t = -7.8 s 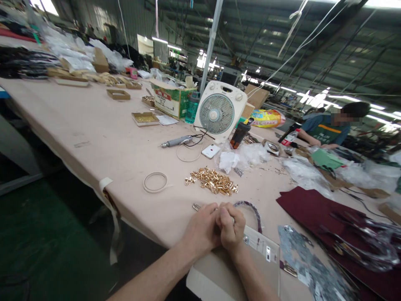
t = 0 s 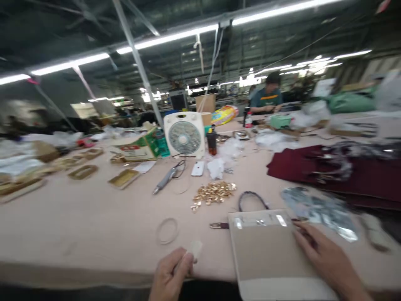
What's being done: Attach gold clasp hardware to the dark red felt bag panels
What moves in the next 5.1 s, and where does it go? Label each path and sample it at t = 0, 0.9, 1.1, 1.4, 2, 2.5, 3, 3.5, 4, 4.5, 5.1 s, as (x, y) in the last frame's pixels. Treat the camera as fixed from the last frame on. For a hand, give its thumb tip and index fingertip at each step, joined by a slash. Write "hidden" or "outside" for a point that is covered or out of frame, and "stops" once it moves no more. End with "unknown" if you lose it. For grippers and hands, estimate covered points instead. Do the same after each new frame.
off-white adhesive tape strip: (194, 251) (266, 251) (264, 247) (265, 247) (264, 252) (263, 250) (260, 242) (258, 242) (258, 240) stops
left hand: (191, 253)/(193, 273) (268, 250)/(265, 268) (266, 246)/(266, 242) (265, 245)/(271, 253) (264, 246)/(269, 252) (262, 243)/(265, 249) (261, 240)/(265, 245) (261, 240)/(265, 244) (260, 237)/(264, 241) (260, 236)/(264, 241) (262, 238)/(262, 226)
right hand: (298, 233)/(295, 226) (273, 248)/(271, 249) (273, 249)/(269, 245) (271, 248)/(265, 242) (270, 248)/(269, 251) (274, 249)/(274, 255) (297, 211)/(294, 215) (283, 211)/(286, 218) (283, 213)/(285, 218) (282, 214)/(285, 219) (276, 208)/(275, 208)

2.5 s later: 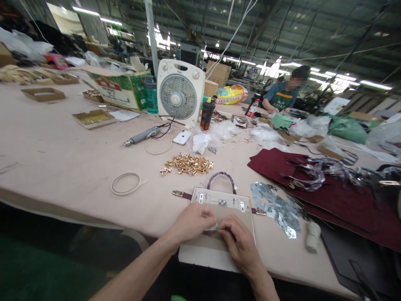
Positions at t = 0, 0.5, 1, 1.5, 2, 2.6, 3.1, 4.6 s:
dark red bag panel with beige lining and straps: (217, 227) (226, 228) (224, 226) (224, 225) (224, 225) (223, 227) (222, 234) (219, 232)
off-white adhesive tape strip: (212, 227) (213, 220) (211, 219) (211, 218) (211, 217) (213, 217) (212, 223) (206, 226)
left hand: (214, 221)/(215, 227) (214, 218)/(217, 223) (214, 218)/(216, 223) (215, 216)/(217, 220) (215, 215)/(217, 220) (216, 217)/(221, 207) (206, 226)/(216, 200) (211, 217)/(211, 225)
right hand: (223, 229)/(221, 234) (260, 203)/(255, 205) (247, 199)/(247, 206) (246, 201)/(246, 206) (244, 202)/(245, 206) (241, 195)/(240, 195) (237, 212)/(235, 203) (246, 207)/(243, 207)

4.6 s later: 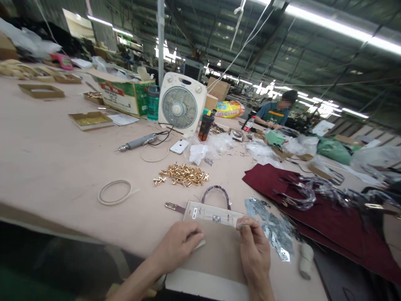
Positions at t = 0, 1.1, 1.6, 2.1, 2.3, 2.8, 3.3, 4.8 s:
dark red bag panel with beige lining and straps: (212, 253) (208, 244) (208, 240) (208, 243) (209, 246) (213, 252) (212, 248) (213, 248)
off-white adhesive tape strip: (198, 244) (195, 237) (185, 224) (193, 227) (203, 232) (202, 241) (200, 237) (200, 264)
left hand: (204, 234)/(204, 243) (202, 226)/(202, 233) (186, 212)/(189, 213) (199, 224)/(201, 212) (205, 234)/(208, 217) (199, 241)/(208, 213) (204, 237)/(212, 230) (205, 260)/(209, 262)
right hand: (242, 225)/(238, 225) (214, 214)/(216, 208) (218, 207)/(217, 205) (226, 212)/(218, 203) (232, 211)/(228, 203) (208, 239)/(204, 227) (209, 235)/(204, 236) (200, 209)/(198, 212)

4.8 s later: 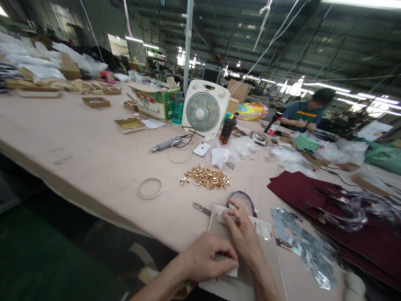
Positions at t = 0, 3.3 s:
dark red bag panel with beige lining and straps: (241, 254) outside

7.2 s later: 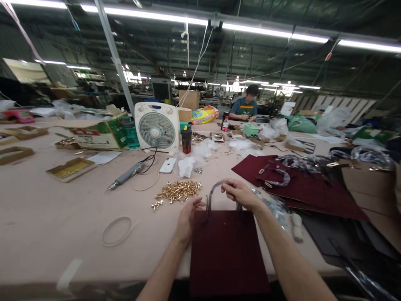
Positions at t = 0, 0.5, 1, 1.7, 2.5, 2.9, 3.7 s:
dark red felt bag panel with handle: (227, 251) (217, 239) (217, 243) (217, 242) (217, 254) (218, 244) (221, 254)
small gold clasp hardware: hidden hidden hidden hidden (204, 196) (226, 213) (234, 215)
left hand: (193, 202)/(201, 199) (198, 204)/(193, 197) (204, 216)/(209, 216) (190, 200)/(190, 198) (204, 193)/(206, 198) (225, 205)/(229, 212) (240, 224)/(236, 211)
right hand: (222, 184)/(218, 184) (220, 193)/(217, 188) (213, 210)/(209, 208) (209, 214)/(206, 214) (221, 205)/(216, 204) (237, 205)/(232, 203) (239, 213)/(236, 210)

